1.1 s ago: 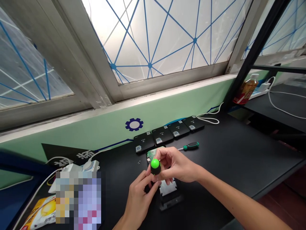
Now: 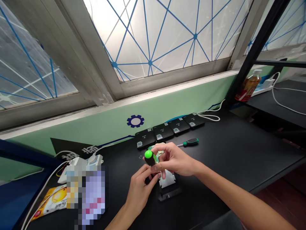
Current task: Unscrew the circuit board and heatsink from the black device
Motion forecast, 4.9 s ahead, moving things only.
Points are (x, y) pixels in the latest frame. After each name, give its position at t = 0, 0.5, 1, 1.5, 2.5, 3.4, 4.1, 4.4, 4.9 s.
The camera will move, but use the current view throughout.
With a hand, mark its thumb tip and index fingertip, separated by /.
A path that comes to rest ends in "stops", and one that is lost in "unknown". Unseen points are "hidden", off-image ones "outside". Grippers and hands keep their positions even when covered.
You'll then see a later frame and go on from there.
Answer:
green and black screwdriver with round lime cap: (151, 159) (151, 173) (150, 163) (153, 161) (150, 161) (153, 159) (151, 155) (149, 158) (153, 161)
left hand: (160, 172)/(159, 177) (157, 173)/(157, 177) (157, 173)/(156, 182) (158, 173)/(159, 177) (158, 173)/(158, 179) (164, 189)/(160, 175) (162, 186)/(158, 179) stops
right hand: (150, 175)/(149, 164) (151, 195)/(146, 166) (149, 181)/(152, 163) (158, 170)/(152, 163) (148, 176)/(147, 166) (149, 180)/(151, 157) (149, 169)/(149, 155) (152, 167)/(148, 153) (150, 180)/(156, 157)

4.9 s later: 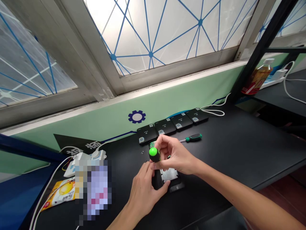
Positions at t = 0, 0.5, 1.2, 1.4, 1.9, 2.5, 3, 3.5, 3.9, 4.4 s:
green and black screwdriver with round lime cap: (154, 156) (150, 155) (152, 155) (152, 152) (153, 154) (153, 150) (154, 152) (156, 151) (157, 152) (160, 148)
left hand: (164, 178)/(159, 172) (164, 178)/(159, 176) (165, 178)/(159, 176) (164, 179)/(159, 176) (165, 178)/(159, 174) (164, 179)/(160, 173) (163, 177)/(155, 180) (158, 170)/(159, 171) (158, 169)/(158, 175) (159, 169)/(161, 170)
right hand: (152, 176)/(157, 152) (151, 170)/(149, 162) (150, 174)/(155, 156) (151, 165)/(150, 157) (149, 172)/(155, 156) (150, 166)/(153, 151) (150, 167)/(152, 158) (158, 161)/(147, 150) (149, 170)/(160, 153) (151, 165)/(162, 151)

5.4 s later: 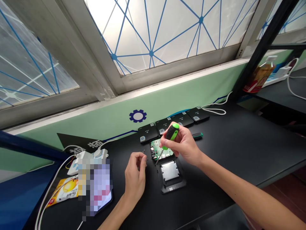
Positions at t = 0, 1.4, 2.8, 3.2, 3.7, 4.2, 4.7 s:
green and black screwdriver with round lime cap: (170, 135) (168, 137) (158, 150) (157, 152) (157, 155) (159, 166) (161, 157)
left hand: (144, 156)/(145, 159) (144, 157)/(147, 158) (166, 179)/(166, 165) (165, 178)/(165, 167) (165, 177)/(165, 165) (164, 178)/(165, 171) (166, 177)/(164, 171)
right hand: (159, 141)/(166, 137) (157, 149)/(164, 139) (153, 165)/(148, 155) (150, 166)/(147, 157) (150, 172)/(147, 161) (148, 190)/(166, 170) (150, 179)/(153, 165)

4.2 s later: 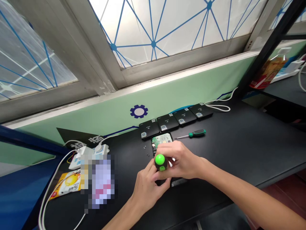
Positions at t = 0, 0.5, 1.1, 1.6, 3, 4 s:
green and black screwdriver with round lime cap: (161, 164) (163, 154) (159, 167) (159, 169) (156, 169) (155, 176)
left hand: (165, 174)/(166, 168) (167, 173)/(165, 168) (166, 174)/(165, 174) (166, 175)/(167, 173) (165, 175)/(162, 177) (165, 179)/(163, 181)
right hand: (150, 187)/(168, 167) (152, 176)/(155, 162) (161, 193)/(162, 163) (162, 190)/(162, 171) (160, 201)/(157, 166) (161, 199)/(152, 173)

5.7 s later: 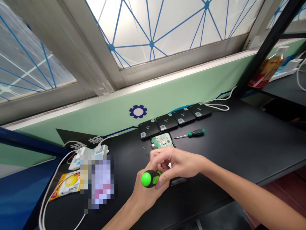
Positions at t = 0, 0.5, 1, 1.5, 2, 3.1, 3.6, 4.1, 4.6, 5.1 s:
green and black screwdriver with round lime cap: (151, 179) (154, 168) (154, 169) (153, 172) (154, 173) (154, 169) stops
left hand: (164, 176)/(165, 172) (165, 174)/(164, 174) (165, 174)/(164, 175) (165, 176)/(165, 173) (165, 177)/(163, 168) (166, 174)/(165, 178) (166, 174)/(167, 176) (165, 175)/(162, 179) (166, 174)/(162, 181) (166, 175)/(161, 182)
right hand: (156, 200)/(153, 182) (154, 193)/(153, 170) (156, 194)/(153, 170) (158, 196)/(150, 168) (159, 195)/(157, 170) (159, 195)/(159, 169) (156, 193)/(156, 175) (155, 193)/(155, 176) (156, 194)/(158, 167) (155, 192)/(158, 171)

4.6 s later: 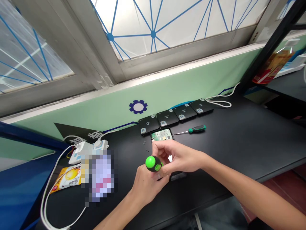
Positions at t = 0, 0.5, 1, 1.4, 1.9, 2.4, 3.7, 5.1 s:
green and black screwdriver with round lime cap: (154, 164) (153, 166) (149, 167) (151, 167) (151, 168) (149, 169) (149, 167) (153, 164)
right hand: (156, 189)/(159, 163) (156, 188)/(159, 167) (155, 187)/(154, 173) (156, 193)/(153, 172) (156, 191)/(157, 170) (154, 190)/(154, 175) (154, 190)/(154, 172) (156, 189)/(157, 162)

